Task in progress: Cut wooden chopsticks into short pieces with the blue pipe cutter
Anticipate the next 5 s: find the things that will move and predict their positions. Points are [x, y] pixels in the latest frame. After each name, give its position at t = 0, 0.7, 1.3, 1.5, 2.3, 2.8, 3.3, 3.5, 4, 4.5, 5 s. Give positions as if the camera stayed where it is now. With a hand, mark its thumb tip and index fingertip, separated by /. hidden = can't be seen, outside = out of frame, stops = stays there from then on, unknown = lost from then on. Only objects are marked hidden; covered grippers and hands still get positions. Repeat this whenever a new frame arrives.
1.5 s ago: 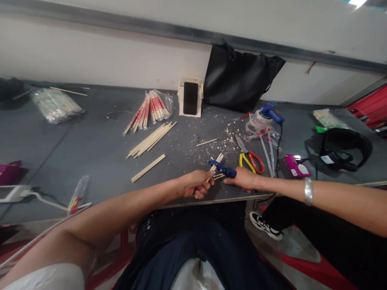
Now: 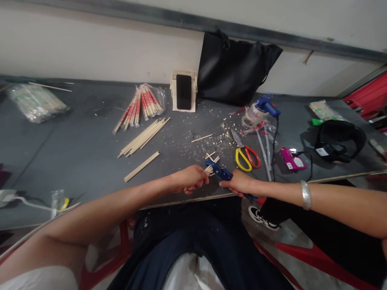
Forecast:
blue pipe cutter: [224, 173] [230, 163] [213, 133] [206, 128] [195, 133] [196, 126] [184, 130] [187, 131] [191, 130] [198, 127] [197, 136]
bunch of wooden chopsticks: [203, 173] [180, 162] [152, 158] stops
left hand: [210, 174]/[207, 181] [186, 162]/[183, 169] [159, 156]/[154, 158] [186, 153]/[180, 155] [202, 159]/[193, 161] [190, 148]/[186, 149] [176, 152]/[174, 153] [177, 154]/[175, 155] [181, 153]/[176, 156] [187, 145]/[192, 150] [186, 148]/[191, 157]
right hand: [218, 184]/[230, 187] [226, 176]/[225, 170] [206, 133]/[197, 132] [194, 134]/[188, 130] [190, 150]/[191, 148] [213, 118]/[195, 128] [237, 117]/[204, 113] [239, 118]/[206, 112] [224, 125]/[199, 117] [213, 126]/[197, 132] [195, 140]/[200, 138]

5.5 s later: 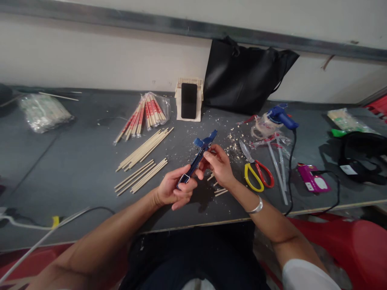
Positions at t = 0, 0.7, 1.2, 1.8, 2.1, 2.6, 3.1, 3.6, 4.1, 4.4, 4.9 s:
blue pipe cutter: [201, 151] [207, 147] [210, 151] [237, 138] [231, 139] stops
bunch of wooden chopsticks: hidden hidden hidden hidden hidden hidden [151, 143] [153, 142] [154, 142] [155, 142] [164, 134]
left hand: [191, 166]/[201, 177] [193, 165]/[198, 174] [200, 172]/[203, 172] [131, 172]/[132, 180] [129, 175]/[131, 181] [137, 164]/[133, 167] [151, 144]/[152, 145] [158, 150]/[156, 148] [154, 149]/[155, 146] [154, 148]/[156, 147] [159, 140]/[162, 139]
right hand: [204, 152]/[207, 154] [213, 150]/[198, 155] [204, 170]/[192, 160] [224, 139]/[227, 141] [218, 143]/[220, 140] stops

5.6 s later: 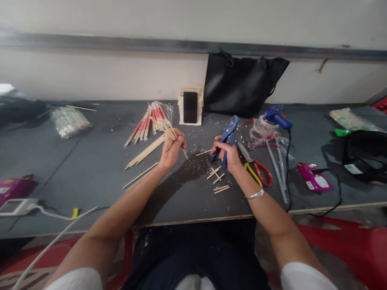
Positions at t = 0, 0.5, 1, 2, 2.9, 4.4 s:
blue pipe cutter: [227, 139] [227, 138] [226, 138] [212, 139] stops
bunch of wooden chopsticks: [174, 138] [182, 138] stops
left hand: [181, 135]/[180, 137] [193, 144]/[189, 145] [195, 144]/[192, 146] [190, 144]/[188, 152] [190, 144]/[187, 150] [184, 142]/[186, 152]
right hand: [214, 143]/[216, 139] [214, 143]/[216, 139] [214, 144]/[215, 139] [201, 155]/[207, 149] [200, 152]/[206, 150] [202, 152]/[206, 149]

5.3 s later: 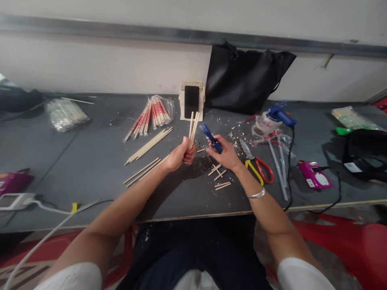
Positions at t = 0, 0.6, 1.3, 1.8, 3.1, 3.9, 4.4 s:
blue pipe cutter: [212, 140] [212, 138] [217, 134] [218, 133] [215, 137] [211, 139] [209, 144]
bunch of wooden chopsticks: [192, 136] [187, 132] [180, 129] [181, 132] [183, 134] [192, 137] [195, 143]
left hand: [187, 134]/[188, 153] [188, 132]/[187, 149] [191, 139]/[187, 142] [193, 140]/[188, 143] [191, 137]/[187, 148] [197, 144]/[187, 155] [199, 151]/[187, 159]

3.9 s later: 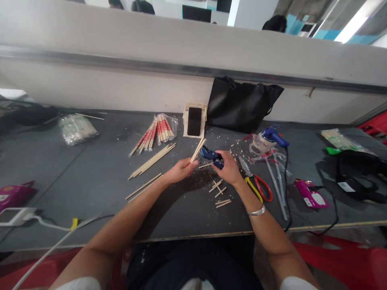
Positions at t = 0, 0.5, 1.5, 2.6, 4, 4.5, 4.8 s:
bunch of wooden chopsticks: [195, 155] [198, 161] [179, 147] [196, 158] stops
left hand: [201, 162]/[190, 171] [202, 169]/[190, 176] [189, 153]/[183, 161] [202, 167]/[189, 174] [201, 169]/[189, 175] [200, 166]/[189, 172] [200, 164]/[189, 171]
right hand: [213, 163]/[212, 153] [213, 167]/[209, 155] [215, 161]/[214, 151] [213, 165]/[210, 152] [212, 166]/[212, 164] stops

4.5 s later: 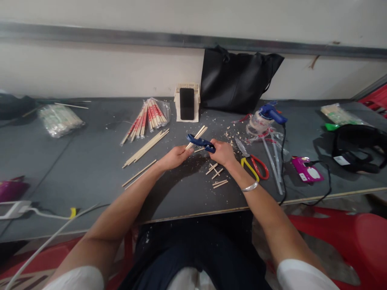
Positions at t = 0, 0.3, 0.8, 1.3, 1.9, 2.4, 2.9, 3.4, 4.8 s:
left hand: [195, 150]/[184, 157] [194, 148]/[184, 155] [195, 148]/[185, 156] [195, 146]/[185, 155] [193, 146]/[183, 154] [192, 146]/[182, 154] [191, 146]/[182, 154] [191, 141]/[184, 153] [188, 139]/[184, 151]

